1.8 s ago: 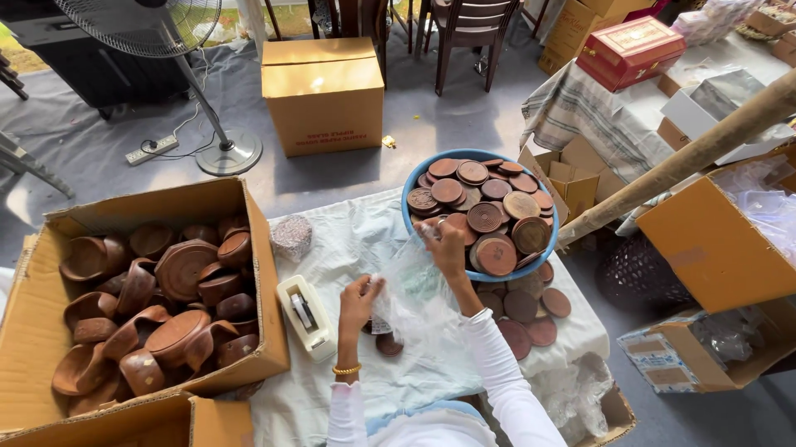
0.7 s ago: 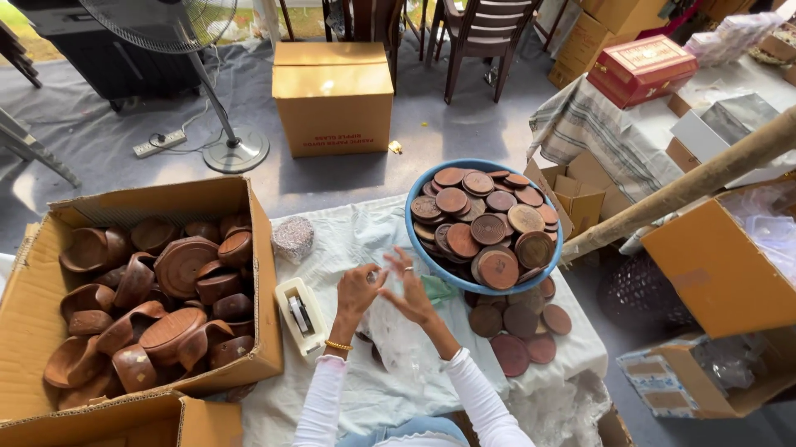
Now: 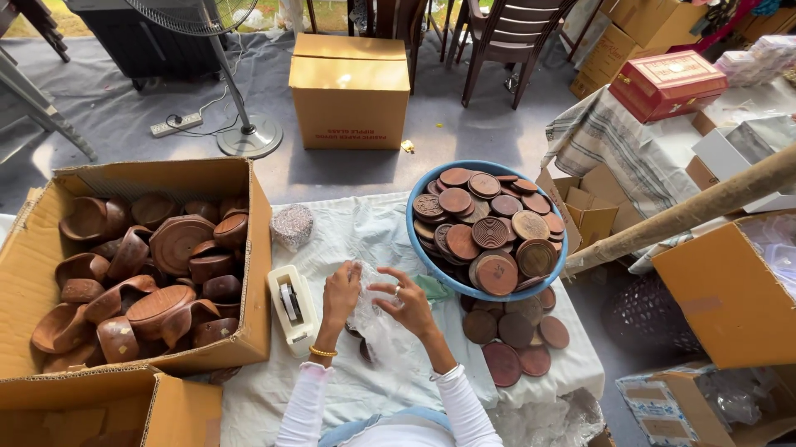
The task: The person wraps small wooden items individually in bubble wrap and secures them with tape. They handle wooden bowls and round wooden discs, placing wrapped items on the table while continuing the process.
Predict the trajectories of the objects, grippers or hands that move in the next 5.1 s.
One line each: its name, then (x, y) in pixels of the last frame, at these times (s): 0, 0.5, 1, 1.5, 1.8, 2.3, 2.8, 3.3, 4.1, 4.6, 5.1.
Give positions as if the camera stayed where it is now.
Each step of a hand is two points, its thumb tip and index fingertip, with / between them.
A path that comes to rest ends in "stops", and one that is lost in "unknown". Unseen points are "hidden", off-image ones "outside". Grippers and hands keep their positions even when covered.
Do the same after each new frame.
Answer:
clear bubble wrap sheet: (379, 323) (376, 322) (391, 327) (393, 328) (393, 327) (389, 314) (392, 315) (384, 303) (365, 315) (373, 320) (381, 318)
left hand: (359, 264)/(357, 273) (364, 266)/(358, 286) (389, 308)/(378, 308) (384, 318)/(380, 311) (379, 305)/(376, 301) (371, 292)/(364, 292) (372, 289)/(367, 292) (358, 269)/(351, 276) (320, 292)/(299, 278) (319, 293)/(320, 282) (376, 290)/(368, 278)
right hand: (372, 305)/(373, 283) (378, 292)/(380, 286) (398, 279)/(393, 284) (437, 258)/(434, 253) (434, 262)/(434, 250) (510, 271)/(511, 263) (659, 410)/(650, 384) (405, 312)/(416, 268) (409, 268)/(410, 264) (412, 262)/(410, 268) (397, 267)/(391, 274)

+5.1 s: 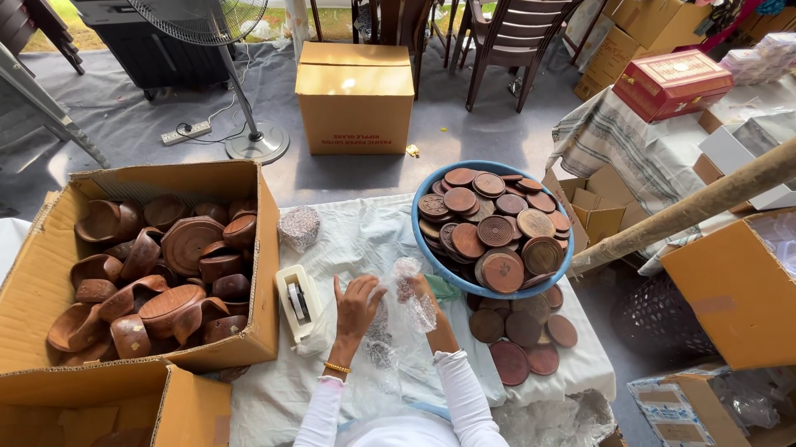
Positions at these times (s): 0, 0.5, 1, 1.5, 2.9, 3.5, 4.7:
clear bubble wrap sheet: (391, 320) (375, 323) (377, 320) (372, 318) (385, 315) (366, 315) (368, 313)
left hand: (385, 292)/(377, 280) (351, 267)/(351, 272) (323, 274)/(322, 281) (326, 287)/(321, 291) (377, 302)/(364, 282) (373, 341)/(350, 289) (368, 338)/(346, 300)
right hand: (406, 270)/(400, 277) (394, 304)/(400, 288) (417, 276)/(424, 277) (401, 269)/(403, 262) (355, 331)/(368, 284) (370, 350)/(370, 284) (372, 335)/(381, 292)

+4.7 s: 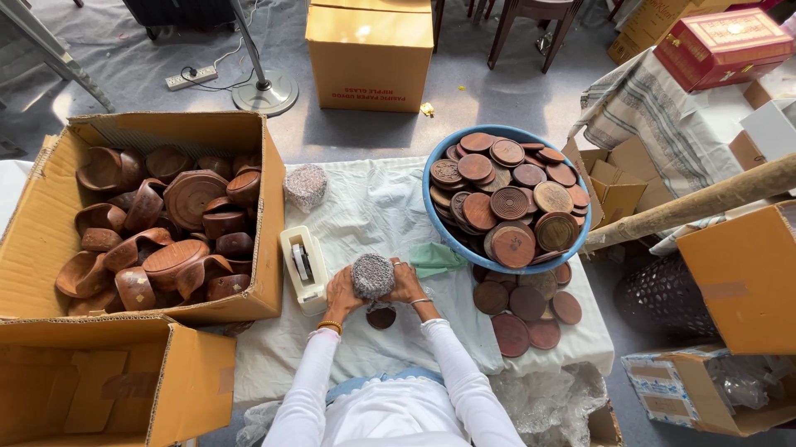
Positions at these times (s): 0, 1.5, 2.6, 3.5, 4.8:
left hand: (372, 301)/(352, 263) (367, 260)/(340, 264) (365, 292)/(348, 246) (375, 294)/(376, 289) (378, 280)/(367, 284)
right hand: (377, 299)/(388, 258) (392, 272)/(403, 252) (386, 280)/(396, 243) (378, 257)/(384, 246) (378, 285)/(381, 273)

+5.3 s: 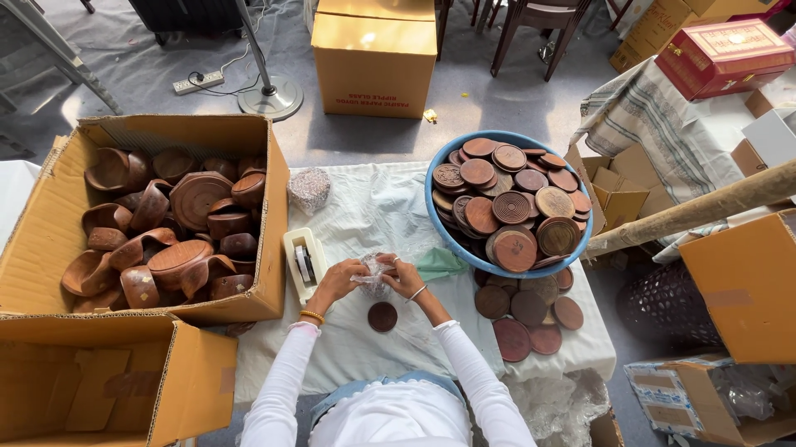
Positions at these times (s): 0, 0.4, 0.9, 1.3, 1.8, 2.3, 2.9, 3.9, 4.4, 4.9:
left hand: (365, 282)/(366, 274) (374, 273)/(369, 268) (375, 268)/(371, 260) (378, 268)/(369, 264) (380, 262)/(369, 258) (373, 265)/(368, 257) (371, 245)/(377, 232) (383, 254)/(385, 252) (381, 266)/(381, 256) (394, 275)/(378, 255)
right hand: (381, 277)/(381, 259) (379, 277)/(380, 270) (374, 275)/(383, 259) (400, 258)/(414, 254) (394, 256)/(398, 254) (372, 280)/(380, 264) (368, 282)/(375, 269) (368, 280)/(373, 272) (386, 285)/(380, 276) (356, 259)/(353, 254)

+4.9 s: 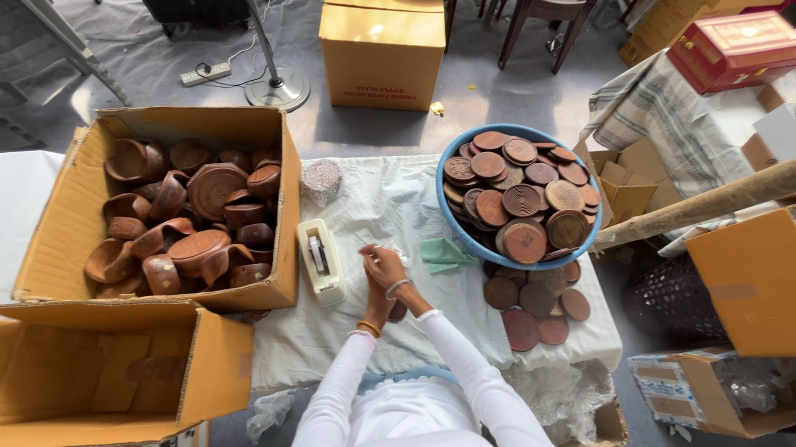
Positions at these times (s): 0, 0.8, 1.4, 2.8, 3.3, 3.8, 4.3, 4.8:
clear bubble wrap sheet: (396, 258) (395, 267) (394, 264) (397, 269) (400, 267) (404, 268) (406, 267) (414, 270)
small wooden bowl: hidden (395, 269) (394, 267) hidden hidden hidden (406, 269) (413, 272)
strip of clear tape: hidden hidden (339, 292) (400, 257) (405, 258) (408, 257) hidden hidden
left hand: (405, 271)/(389, 251) (414, 279)/(399, 252) (418, 278)/(401, 250) (422, 282)/(404, 256) (424, 281)/(408, 257) (425, 282)/(409, 258) (425, 283)/(409, 263) (419, 288)/(407, 257)
right hand: (368, 254)/(364, 249) (325, 274)/(330, 277) (336, 294)/(344, 303) (398, 250)/(404, 252) (404, 255)/(416, 258) (404, 256)/(432, 261) (420, 255)/(427, 260) (432, 278)/(437, 269)

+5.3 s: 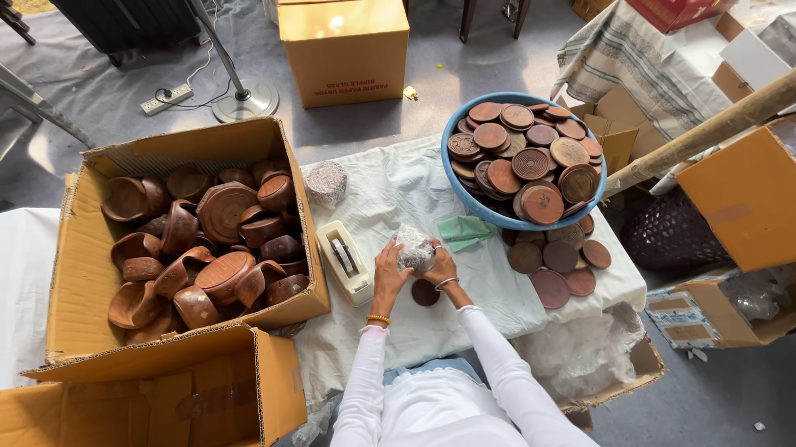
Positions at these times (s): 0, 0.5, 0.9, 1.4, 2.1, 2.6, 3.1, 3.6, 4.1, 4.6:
clear bubble wrap sheet: (414, 251) (412, 245) (410, 249) (407, 249) (408, 239) (406, 239) (406, 241) (404, 238) (408, 239) (410, 244)
small wooden bowl: (414, 255) (412, 248) (410, 253) (407, 252) (408, 242) (406, 242) (406, 243) (405, 240) (408, 242) (410, 246)
strip of clear tape: hidden hidden hidden hidden hidden (357, 281) (373, 282) (404, 229) (409, 234) (411, 238)
left hand: (412, 270)/(402, 243) (413, 261)/(397, 240) (404, 258)/(403, 246) (409, 268)/(411, 246) (424, 276)/(412, 238) (426, 276)/(409, 237) (428, 278)/(411, 240) (427, 274)/(413, 236) (428, 277)/(419, 238) (429, 280)/(426, 241)
right hand: (409, 272)/(433, 236) (421, 253)/(429, 228) (418, 261)/(416, 244) (425, 253)/(418, 244) (349, 261)/(352, 263) (355, 287)/(367, 293) (365, 281)/(374, 279) (401, 226)/(409, 231) (408, 236)/(414, 234) (414, 242)/(437, 223)

